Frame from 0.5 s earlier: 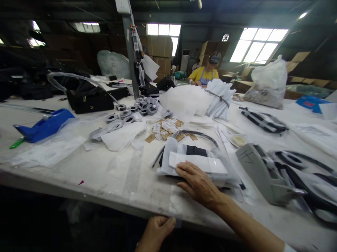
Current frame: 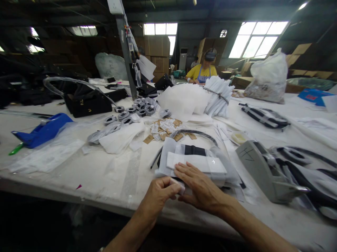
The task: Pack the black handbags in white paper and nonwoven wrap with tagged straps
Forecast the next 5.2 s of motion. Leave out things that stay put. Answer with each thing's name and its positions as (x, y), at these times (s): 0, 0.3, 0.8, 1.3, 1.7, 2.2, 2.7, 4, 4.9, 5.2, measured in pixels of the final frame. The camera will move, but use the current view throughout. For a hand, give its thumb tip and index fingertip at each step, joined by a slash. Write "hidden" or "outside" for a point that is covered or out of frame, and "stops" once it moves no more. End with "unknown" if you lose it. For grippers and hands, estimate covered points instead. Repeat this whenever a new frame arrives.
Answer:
black handbag in white wrap: (194, 162) (196, 161) (193, 162) (190, 159) (187, 157) (190, 159) (190, 159) (192, 162) (188, 182) (188, 182)
piece of clear tape: (178, 186) (180, 182) (179, 179) (180, 171) (176, 158) (178, 157) (177, 157) (178, 160) (177, 178) (177, 186)
left hand: (182, 186)/(182, 194) (170, 155)/(175, 155) (172, 178)/(179, 168) (175, 170)/(177, 160) (173, 163)/(174, 151) (170, 161)/(173, 151) (170, 162)/(173, 154) (175, 166)/(180, 164) (173, 186)/(177, 184) (166, 178)/(172, 179)
right hand: (183, 194)/(173, 174) (187, 179)/(173, 172) (188, 177)/(174, 168) (186, 172)/(178, 172) (178, 158)/(182, 164) (179, 142)/(182, 147) (181, 153)/(179, 147) (182, 139)/(182, 136) (158, 156)/(156, 147) (164, 150)/(161, 145)

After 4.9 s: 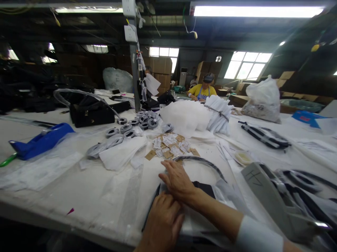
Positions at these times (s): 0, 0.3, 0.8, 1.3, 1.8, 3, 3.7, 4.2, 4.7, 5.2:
black handbag in white wrap: (196, 210) (199, 206) (205, 207) (208, 209) (207, 208) (201, 205) (202, 201) (197, 195) (189, 182) (165, 179)
piece of clear tape: (184, 203) (184, 212) stops
left hand: (179, 214)/(184, 212) (173, 204)/(178, 205) (167, 182)/(172, 172) (172, 178)/(174, 177) (178, 179)/(177, 183) (175, 171)/(174, 172) (180, 183)/(179, 185) (162, 163)/(163, 166) (154, 155)/(153, 152) (152, 143)/(152, 144)
right hand: (162, 175)/(161, 165) (169, 169)/(166, 164) (184, 157)/(181, 158) (181, 157)/(179, 159) (176, 159)/(174, 163) (176, 160)/(174, 160) (175, 159)/(172, 164) (168, 168)/(167, 172) (169, 168)/(168, 172) (180, 158)/(180, 159)

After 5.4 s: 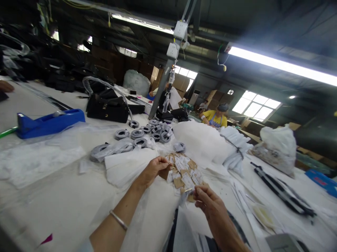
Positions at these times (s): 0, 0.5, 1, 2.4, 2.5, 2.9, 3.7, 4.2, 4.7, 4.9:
black handbag in white wrap: (195, 237) (192, 241) (192, 241) (192, 241) (192, 241) (192, 241) (192, 241) outside outside outside
brown hang tag with string: (164, 172) (159, 177) (158, 177) (156, 169) (158, 168) (173, 194) (194, 202) (207, 226) (196, 216) (198, 218)
left hand: (170, 164)/(167, 163) (169, 166)/(169, 166) (167, 165)/(166, 163) (163, 160)/(162, 155) (164, 160)/(163, 157) (178, 175)/(183, 166) (186, 180)/(189, 190) (178, 206)/(181, 204) (184, 200)/(186, 195) (181, 196)/(184, 196)
right hand: (196, 188)/(194, 191) (165, 173)/(166, 175) (168, 171)/(168, 165) (178, 166)/(176, 170) (180, 167)/(178, 171) (177, 168)/(176, 173) (210, 178)/(208, 169) (190, 212)/(195, 215) (184, 200)/(185, 203) (184, 199)/(185, 202)

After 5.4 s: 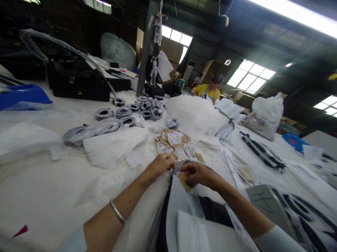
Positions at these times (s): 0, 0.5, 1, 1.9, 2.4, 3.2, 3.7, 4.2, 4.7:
brown hang tag with string: (184, 181) (188, 185) (183, 179) (185, 165) (176, 166) (173, 166) (168, 154) (167, 161) (153, 187)
left hand: (175, 162)/(174, 165) (177, 160)/(176, 164) (177, 163)/(174, 166) (180, 163)/(179, 162) (174, 154)/(175, 158) (171, 162)/(168, 160) (169, 147)/(166, 150) (171, 155)/(167, 156) (166, 155)/(163, 162)
right hand: (186, 183)/(182, 173) (187, 185)/(189, 184) (182, 185)/(185, 184) (189, 162)/(191, 164) (175, 163)/(175, 167) (172, 159)/(173, 161) (170, 157)/(168, 158) (168, 173)/(167, 168) (175, 171)/(171, 162)

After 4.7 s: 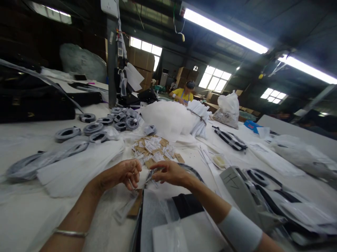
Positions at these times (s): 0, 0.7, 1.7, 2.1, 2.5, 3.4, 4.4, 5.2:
black handbag in white wrap: (182, 223) (182, 223) (182, 223) (182, 223) (182, 223) (182, 223) (198, 236) (195, 223)
coiled wrapped strap: (150, 130) (150, 130) (150, 130) (152, 130) (151, 122) (186, 159) (202, 198) (181, 187)
left hand: (139, 164)/(140, 171) (138, 160)/(133, 163) (138, 154)/(137, 157) (156, 133)/(155, 129) (156, 121)/(153, 123) (170, 162)/(171, 156) (169, 178)/(173, 176) (182, 181)/(179, 171)
right hand: (152, 177)/(149, 170) (164, 180)/(161, 180) (164, 181)/(161, 179) (165, 183)/(161, 179) (164, 183)/(161, 179) (188, 154)/(183, 156) (199, 192)/(192, 186) (178, 179)/(175, 166)

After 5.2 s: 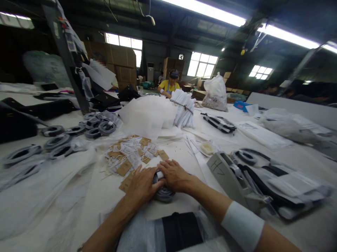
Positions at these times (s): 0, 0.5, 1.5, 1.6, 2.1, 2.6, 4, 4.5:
narrow paper strip: hidden hidden (191, 144) (193, 144) (167, 153) (148, 154) (146, 158) (163, 161)
left hand: (163, 181)/(161, 170) (156, 179)/(158, 171) (155, 180)/(162, 172) (155, 180)/(162, 171) (153, 164)/(158, 159) (151, 164)/(155, 167) (148, 163)/(150, 159) (155, 171)/(156, 158)
right hand: (160, 179)/(157, 165) (159, 180)/(161, 174) (192, 147)/(194, 144) (192, 145)/(194, 143) (165, 149)/(166, 151) (143, 160)/(146, 152) (185, 146)/(184, 137) (152, 166)/(154, 167)

